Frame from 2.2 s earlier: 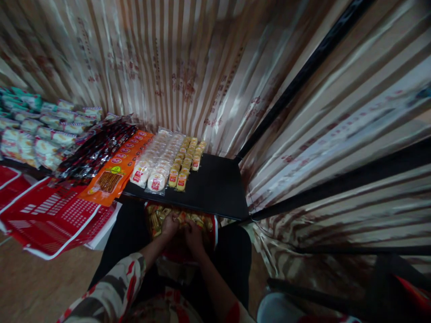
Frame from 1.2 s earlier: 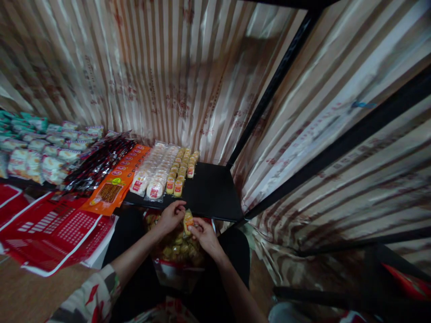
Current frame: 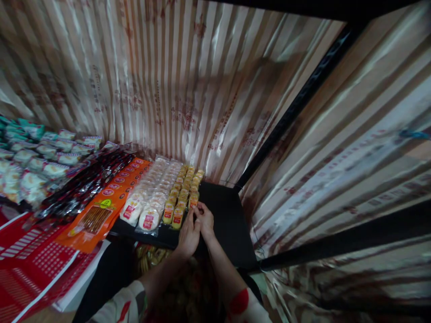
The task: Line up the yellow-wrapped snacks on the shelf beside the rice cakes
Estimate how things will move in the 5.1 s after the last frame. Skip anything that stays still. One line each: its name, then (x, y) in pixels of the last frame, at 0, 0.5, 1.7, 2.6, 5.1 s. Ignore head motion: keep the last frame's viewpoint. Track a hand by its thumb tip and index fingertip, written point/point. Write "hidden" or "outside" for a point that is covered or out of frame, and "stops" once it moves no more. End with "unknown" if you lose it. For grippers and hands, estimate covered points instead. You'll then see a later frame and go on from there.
yellow-wrapped snack: hidden hidden hidden (184, 269) (190, 203)
left hand: (197, 221)/(194, 210) (195, 218)/(194, 208) (172, 282)/(174, 273) (173, 289)/(176, 282) unknown
right hand: (194, 207)/(194, 205) (195, 204)/(196, 203) (182, 285)/(176, 278) (191, 281)/(191, 272) (204, 223)/(201, 219)

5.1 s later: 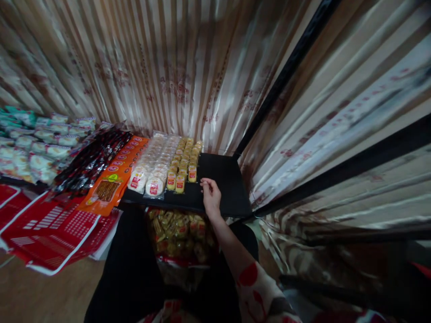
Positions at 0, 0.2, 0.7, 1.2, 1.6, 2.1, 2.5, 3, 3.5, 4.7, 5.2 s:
yellow-wrapped snack: hidden hidden hidden (200, 226) (194, 219) (194, 207) (195, 185) (192, 181) stops
right hand: (205, 185)/(202, 182) (201, 211)/(197, 209) (203, 239)/(200, 233) (209, 231)/(205, 223) (198, 225)/(200, 220) (198, 210)/(200, 201) (199, 187)/(200, 179) (197, 181)/(198, 173) (199, 189)/(198, 180) (192, 246)/(191, 240) (203, 243)/(203, 237)

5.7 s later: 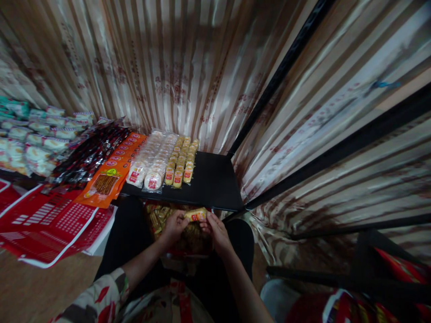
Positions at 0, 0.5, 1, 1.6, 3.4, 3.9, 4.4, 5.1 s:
yellow-wrapped snack: (196, 215) (194, 201) (190, 180) stops
left hand: (189, 218)/(187, 216) (194, 208)/(189, 208) (184, 198)/(187, 190) (183, 195)/(188, 184) (184, 226)/(189, 222) (183, 224)/(185, 220) (181, 215)/(177, 212) (180, 217)/(182, 221)
right hand: (206, 214)/(203, 213) (194, 203)/(195, 199) (192, 182)/(193, 177) (189, 182)/(191, 176) (195, 216)/(192, 211) (194, 216)/(197, 211) (190, 220)/(194, 215) (199, 212)/(197, 202)

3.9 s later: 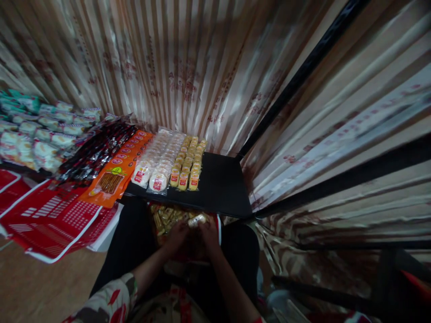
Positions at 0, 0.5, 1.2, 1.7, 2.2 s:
yellow-wrapped snack: (197, 221) (192, 220) (197, 219) (197, 214) (199, 211)
left hand: (188, 228)/(190, 224) (186, 220)/(182, 216) (185, 223)/(187, 226) (186, 213)/(188, 212) (192, 210)/(197, 204)

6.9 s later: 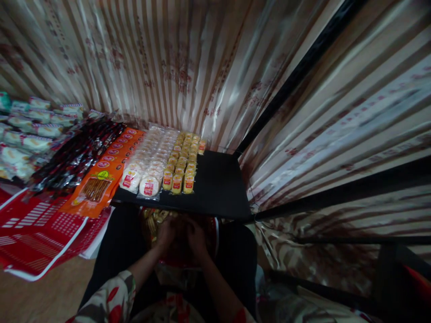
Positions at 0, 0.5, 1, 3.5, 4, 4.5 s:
yellow-wrapped snack: hidden (183, 228) (186, 234) hidden (201, 151) (201, 151)
left hand: (172, 224)/(177, 222) (176, 230)/(174, 230) (177, 234)/(177, 230) unknown
right hand: (190, 227)/(185, 219) (195, 232)/(189, 223) (191, 242)/(190, 224) unknown

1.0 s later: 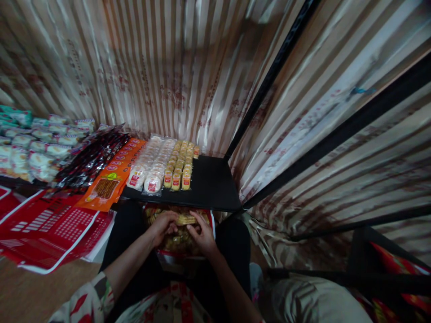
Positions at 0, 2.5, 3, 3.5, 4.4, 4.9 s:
yellow-wrapped snack: (186, 220) hidden (196, 155) stops

